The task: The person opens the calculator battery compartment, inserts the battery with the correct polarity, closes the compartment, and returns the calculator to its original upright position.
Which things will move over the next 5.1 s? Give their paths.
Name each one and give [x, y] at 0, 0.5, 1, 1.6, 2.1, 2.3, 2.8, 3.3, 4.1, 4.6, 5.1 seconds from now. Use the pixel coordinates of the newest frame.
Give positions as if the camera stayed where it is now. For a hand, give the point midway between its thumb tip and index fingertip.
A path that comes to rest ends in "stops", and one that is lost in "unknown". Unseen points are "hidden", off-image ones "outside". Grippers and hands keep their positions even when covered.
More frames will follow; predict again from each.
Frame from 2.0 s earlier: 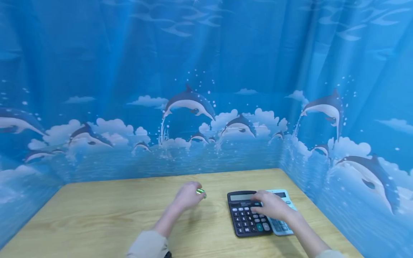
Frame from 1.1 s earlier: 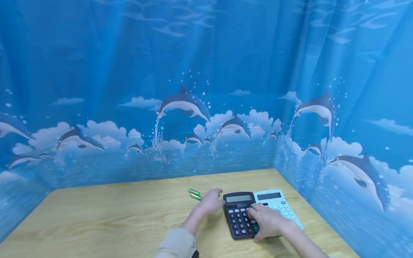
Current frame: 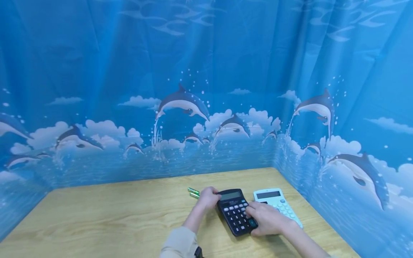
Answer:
black calculator: [236, 212] [233, 209] [225, 197] [216, 193] [210, 194] [207, 199] [200, 203] [192, 203] [181, 209] [175, 215] [173, 220]
black battery cover: hidden hidden hidden hidden hidden hidden [186, 192] [181, 190] [175, 192] [172, 198] [173, 203]
left hand: [219, 196] [217, 193] [208, 185] [201, 178] [190, 180] [189, 188] [185, 194] [182, 194] [170, 195] [167, 200] [169, 203]
right hand: [250, 227] [244, 223] [234, 207] [226, 202] [219, 203] [216, 206] [209, 204] [204, 201] [197, 208] [191, 219] [189, 224]

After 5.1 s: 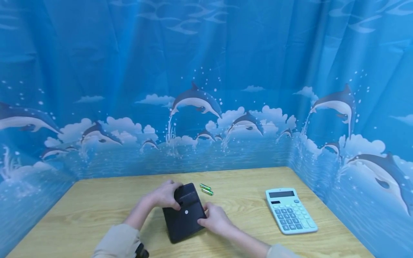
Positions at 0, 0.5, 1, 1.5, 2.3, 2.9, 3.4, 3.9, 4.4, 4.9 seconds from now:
black calculator: [185, 214] [184, 218] [185, 220] [186, 222] stops
black battery cover: [185, 197] [186, 203] [187, 204] [188, 206] [189, 208] [190, 207] [190, 207] [186, 208] [186, 208] [181, 209]
left hand: [181, 198] [183, 202] [183, 205] [185, 207] [185, 210] [186, 211] [187, 210] [176, 212] [173, 213] [173, 214]
right hand: [200, 218] [198, 224] [198, 219] [198, 221] [198, 224] [198, 222] [199, 223] [201, 216] [193, 206] [184, 209]

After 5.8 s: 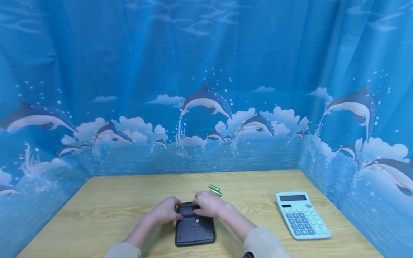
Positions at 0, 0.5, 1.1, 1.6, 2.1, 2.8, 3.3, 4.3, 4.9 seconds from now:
black battery cover: [190, 209] [190, 208] [190, 208] [190, 208] [189, 207] [190, 206] [190, 206] [192, 204] [199, 200]
right hand: [193, 211] [193, 212] [193, 211] [193, 211] [193, 209] [192, 206] [191, 204] [193, 203] [199, 199]

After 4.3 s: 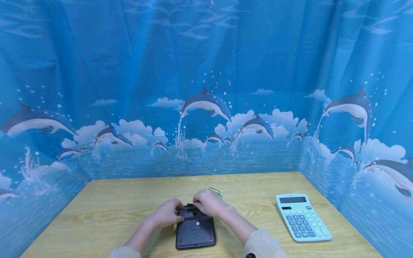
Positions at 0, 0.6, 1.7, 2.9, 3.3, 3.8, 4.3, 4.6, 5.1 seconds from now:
black battery cover: [192, 206] [198, 203] [224, 190] [234, 198] [234, 198] [233, 198] [233, 199] [233, 200] hidden
right hand: [193, 205] [199, 201] [224, 188] [236, 198] [236, 199] [236, 202] [236, 204] [236, 204] [228, 197]

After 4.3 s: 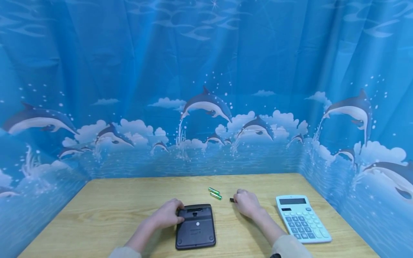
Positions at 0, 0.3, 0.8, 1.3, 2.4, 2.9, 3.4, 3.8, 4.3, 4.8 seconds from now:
black battery cover: [233, 200] [233, 200] hidden hidden [242, 201] stops
right hand: [236, 204] [236, 205] [228, 198] [224, 198] [218, 197] [220, 198] [221, 201] [222, 202] [218, 201] [216, 201]

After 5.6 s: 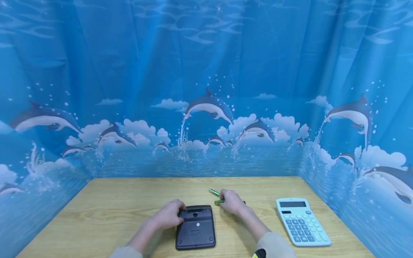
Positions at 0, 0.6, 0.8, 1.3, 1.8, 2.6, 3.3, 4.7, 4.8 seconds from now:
green battery: [219, 202] [218, 202] [217, 201] [214, 196] [211, 195] [202, 195] [195, 201] hidden hidden
right hand: [220, 203] [219, 204] [217, 204] [214, 200] [211, 199] [200, 198] [192, 203] [188, 209] [188, 209]

